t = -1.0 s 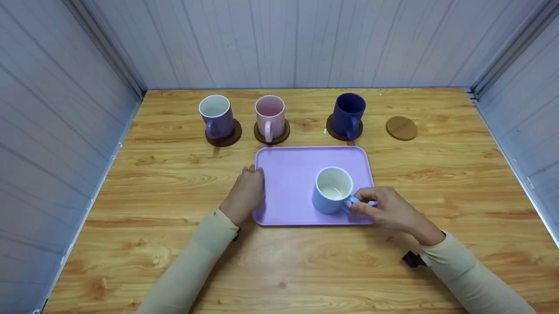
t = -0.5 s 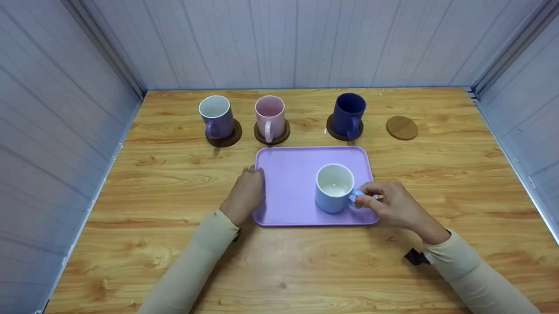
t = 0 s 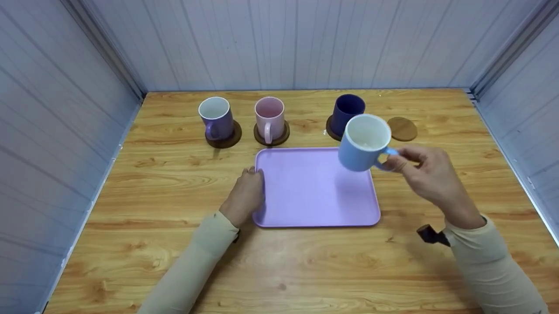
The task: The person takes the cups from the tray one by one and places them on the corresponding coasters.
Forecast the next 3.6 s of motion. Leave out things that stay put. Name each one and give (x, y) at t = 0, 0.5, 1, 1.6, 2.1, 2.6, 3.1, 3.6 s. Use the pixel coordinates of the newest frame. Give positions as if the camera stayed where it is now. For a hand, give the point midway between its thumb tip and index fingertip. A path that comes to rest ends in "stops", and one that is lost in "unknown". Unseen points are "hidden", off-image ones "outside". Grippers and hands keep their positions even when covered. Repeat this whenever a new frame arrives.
light blue mug: (364, 143) (402, 98) (417, 94) (419, 103) (414, 111) (411, 115) stops
right hand: (382, 158) (416, 116) (426, 106) (423, 113) (417, 120) (413, 123) stops

